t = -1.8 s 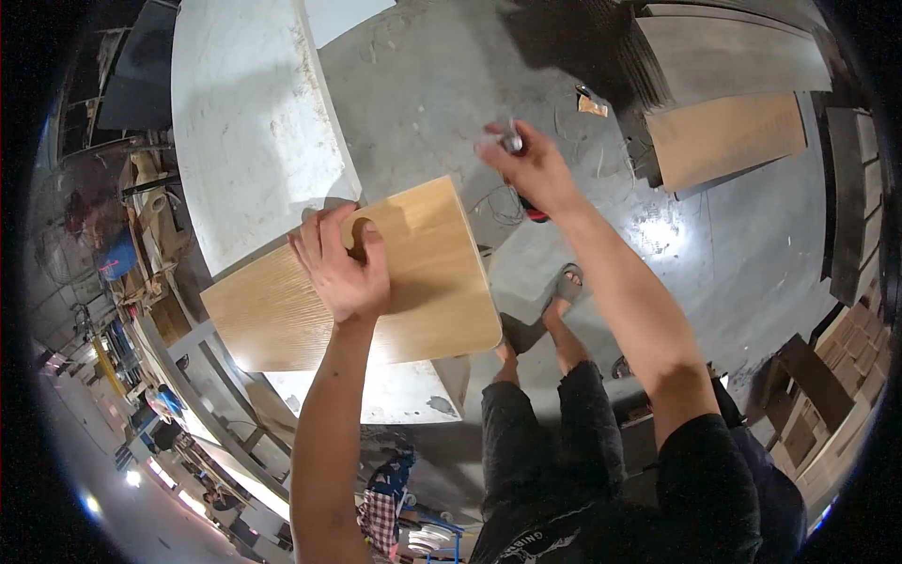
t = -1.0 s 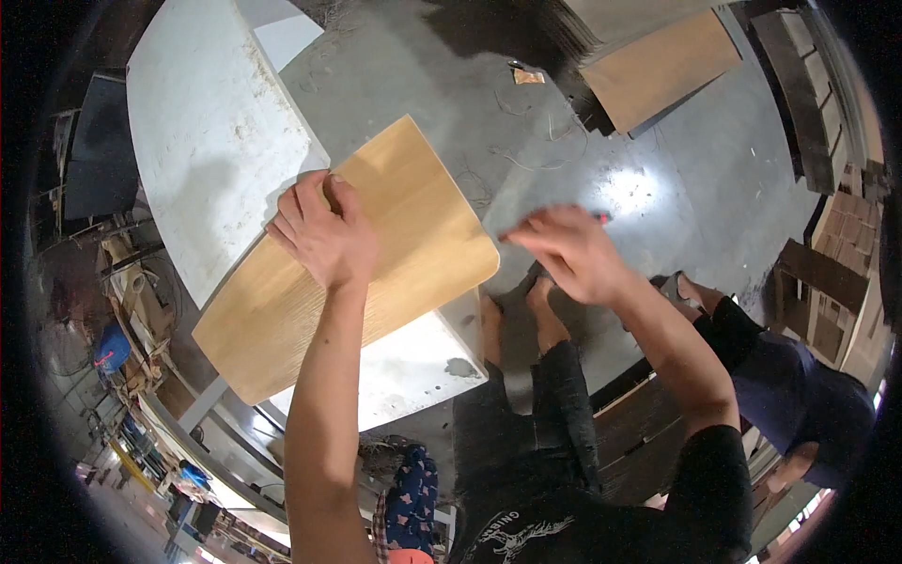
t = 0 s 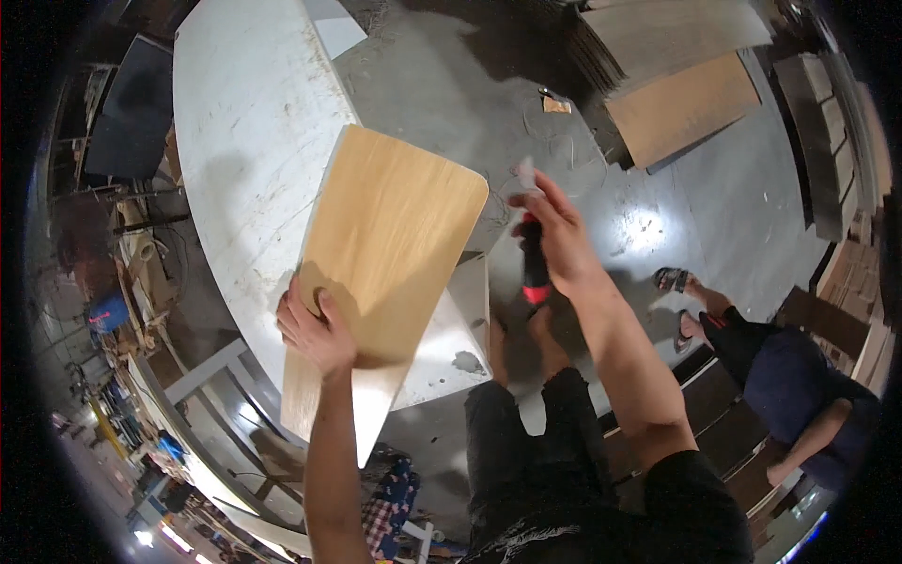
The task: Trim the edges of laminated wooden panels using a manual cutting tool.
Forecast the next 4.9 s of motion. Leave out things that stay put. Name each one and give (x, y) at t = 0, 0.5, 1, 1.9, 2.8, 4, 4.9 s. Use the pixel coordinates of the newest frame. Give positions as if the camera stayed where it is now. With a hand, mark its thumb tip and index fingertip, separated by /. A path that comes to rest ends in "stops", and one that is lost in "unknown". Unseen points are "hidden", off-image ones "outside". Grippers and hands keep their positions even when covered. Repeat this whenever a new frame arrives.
light wood laminated panel: (375, 268) (379, 269) (381, 265) (386, 253) (382, 249) (385, 260) (382, 281)
red and black utility knife: (533, 240) (531, 225) (530, 218) (515, 220) (479, 151) hidden (462, 104)
left hand: (321, 291)/(295, 278) (328, 297)/(299, 277) (327, 297)/(297, 277) (372, 149)/(351, 131) (373, 154)/(351, 132) (375, 144)/(357, 128) (386, 324)/(344, 303)
right hand: (532, 193)/(523, 175) (529, 229)/(533, 206) (528, 226)/(528, 201) (514, 222)/(518, 200) (481, 150)/(457, 137) (508, 223)/(494, 193) (397, 108)/(381, 97)

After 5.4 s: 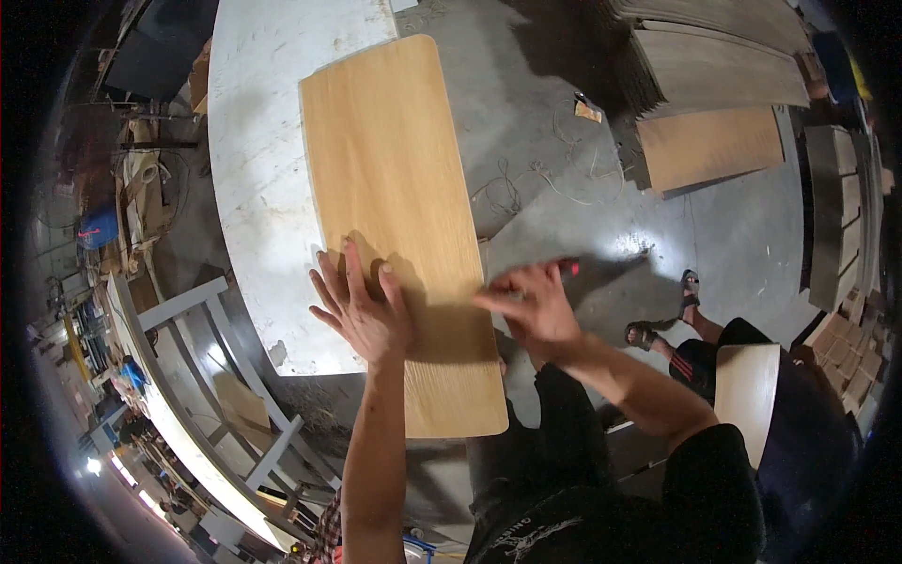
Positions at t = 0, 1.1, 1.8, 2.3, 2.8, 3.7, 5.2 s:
light wood laminated panel: (402, 233) (416, 281) (426, 318) (421, 316) (421, 321) (425, 320) (415, 278)
red and black utility knife: (552, 272) (547, 422) (527, 442) (471, 450) (394, 442) (482, 426) (524, 408)
left hand: (385, 266)/(347, 241) (430, 292)/(436, 248) (445, 324)/(486, 309) (447, 311)/(482, 294) (461, 313)/(492, 289) (451, 315)/(484, 292) (446, 328)/(461, 301)
right hand: (508, 306)/(479, 299) (518, 431)/(506, 423) (505, 422)/(508, 410) (449, 427)/(458, 418) (371, 432)/(367, 422) (475, 408)/(503, 406) (507, 372)/(513, 372)

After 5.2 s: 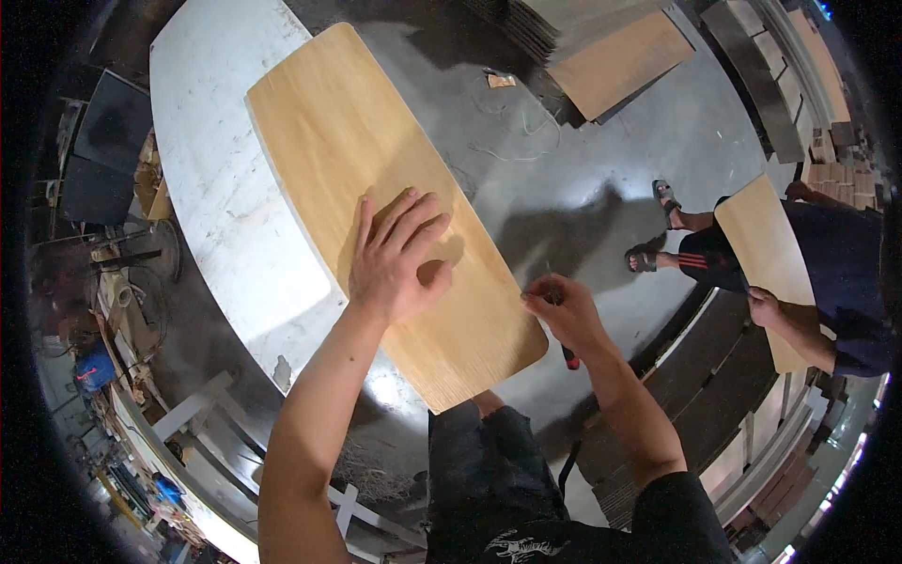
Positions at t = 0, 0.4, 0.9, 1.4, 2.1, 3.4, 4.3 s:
light wood laminated panel: (392, 219) (392, 212) (388, 226) (289, 211) (314, 244) (385, 257) (367, 248)
red and black utility knife: (561, 327) (558, 321) (571, 394) (596, 450) (543, 333) (487, 392) (549, 264)
left hand: (441, 261)/(443, 222) (439, 257)/(443, 218) (349, 297)/(359, 280) (206, 306)/(177, 257) (208, 251)/(231, 237) (471, 200)/(462, 190) (469, 204)/(465, 192)
right hand: (525, 296)/(531, 296) (524, 300)/(535, 303) (545, 348)/(539, 339) (592, 392)/(569, 372) (527, 324)/(528, 320) (477, 394)/(496, 377) (543, 267)/(556, 253)

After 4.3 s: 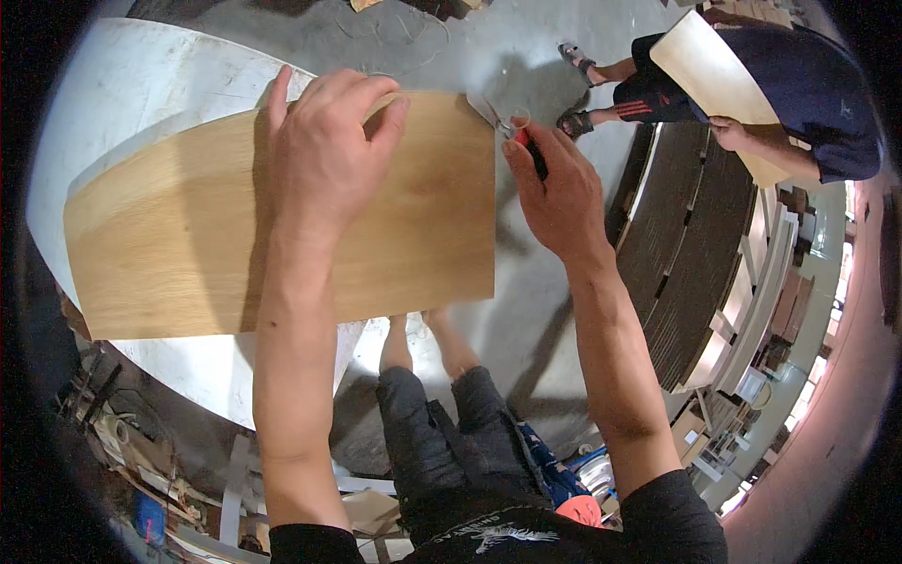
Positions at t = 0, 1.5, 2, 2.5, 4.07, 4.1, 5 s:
light wood laminated panel: (289, 219) (298, 278) (319, 230) (337, 246) (340, 221) (340, 222) (304, 206)
red and black utility knife: (521, 138) (554, 157) (550, 272) (549, 266) (542, 230) (542, 231) (465, 166)
left hand: (398, 98)/(386, 87) (380, 199)/(376, 181) (262, 218)/(201, 225) (265, 224)/(209, 221) (282, 198)/(221, 199) (282, 199)/(222, 199) (296, 205)/(234, 199)
right hand: (518, 144)/(523, 123) (557, 165)/(540, 138) (553, 284)/(542, 256) (553, 275)/(538, 247) (547, 237)/(533, 213) (549, 239)/(534, 213) (466, 176)/(454, 144)

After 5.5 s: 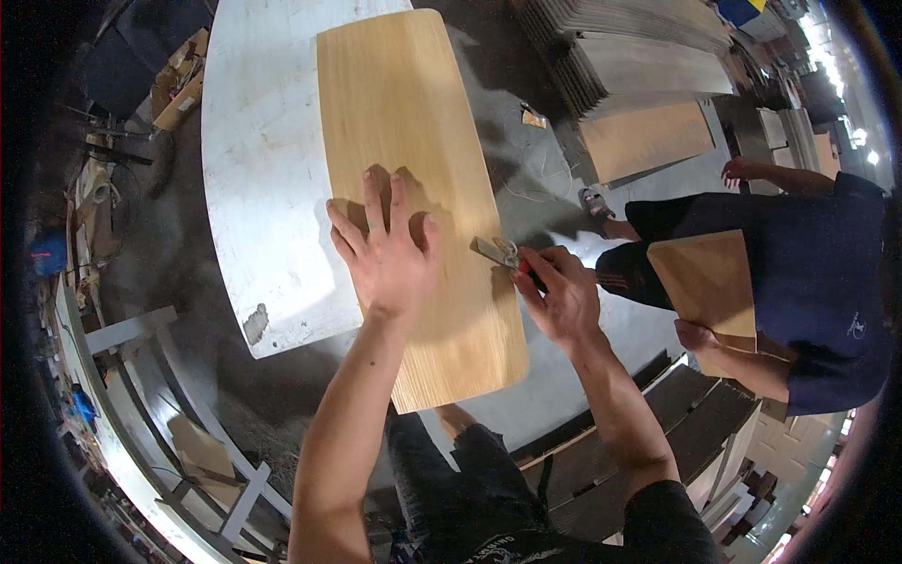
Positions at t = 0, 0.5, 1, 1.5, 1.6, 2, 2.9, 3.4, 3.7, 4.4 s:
light wood laminated panel: (420, 204) (410, 184) (399, 163) (387, 118) (388, 108) (399, 92) (411, 90) (416, 83) stops
red and black utility knife: (523, 265) (477, 92) (490, 12) (551, 86) (556, 116) (567, 157) (574, 140) (568, 160) (566, 154) (557, 104)
left hand: (424, 219)/(395, 175) (430, 232)/(397, 183) (434, 242)/(401, 196) (311, 163)/(308, 129) (377, 93)/(366, 65) (475, 36)/(465, 33) stops
right hand: (520, 273)/(528, 253) (473, 94)/(483, 84) (470, 7)/(473, 14) (531, 78)/(529, 81) (533, 111)/(534, 113) (559, 160)/(559, 145) (569, 142)/(572, 128) (558, 169)/(565, 151) (558, 155)/(564, 147) (557, 110)/(557, 95)

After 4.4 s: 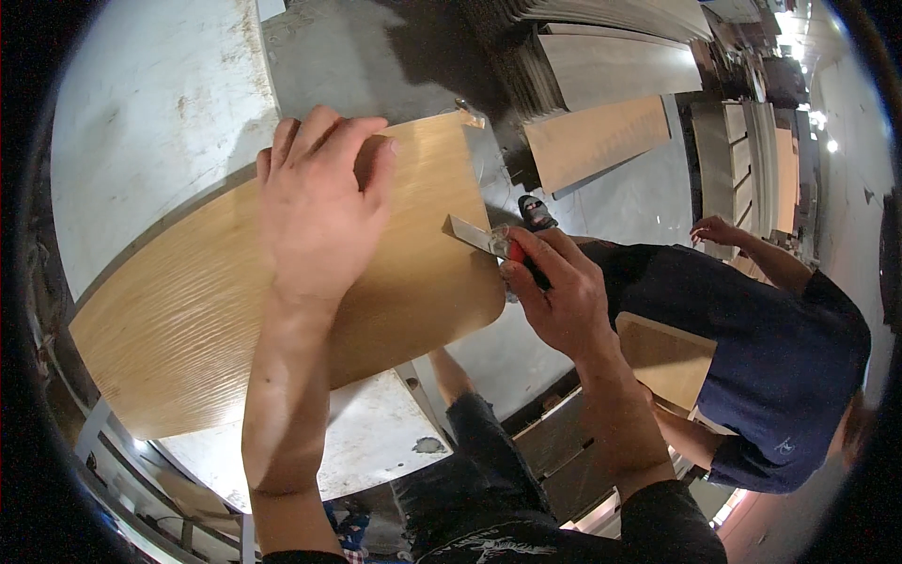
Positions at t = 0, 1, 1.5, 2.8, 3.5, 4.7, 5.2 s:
light wood laminated panel: (296, 275) (291, 282) (305, 269) (315, 269) (324, 272) (319, 275) (317, 283)
red and black utility knife: (516, 251) (523, 152) (520, 280) (515, 292) (555, 137) (542, 140) (573, 257)
left hand: (383, 147)/(373, 129) (391, 155)/(381, 137) (392, 154)/(385, 139) (382, 160)/(379, 146) (355, 142)/(346, 148) (356, 136)/(342, 146) (353, 132)/(336, 157)
right hand: (515, 264)/(517, 233) (517, 154)/(518, 135) (513, 289)/(516, 262) (511, 275)/(503, 267) (457, 123)/(478, 124) (465, 151)/(445, 119) (509, 294)/(491, 282)

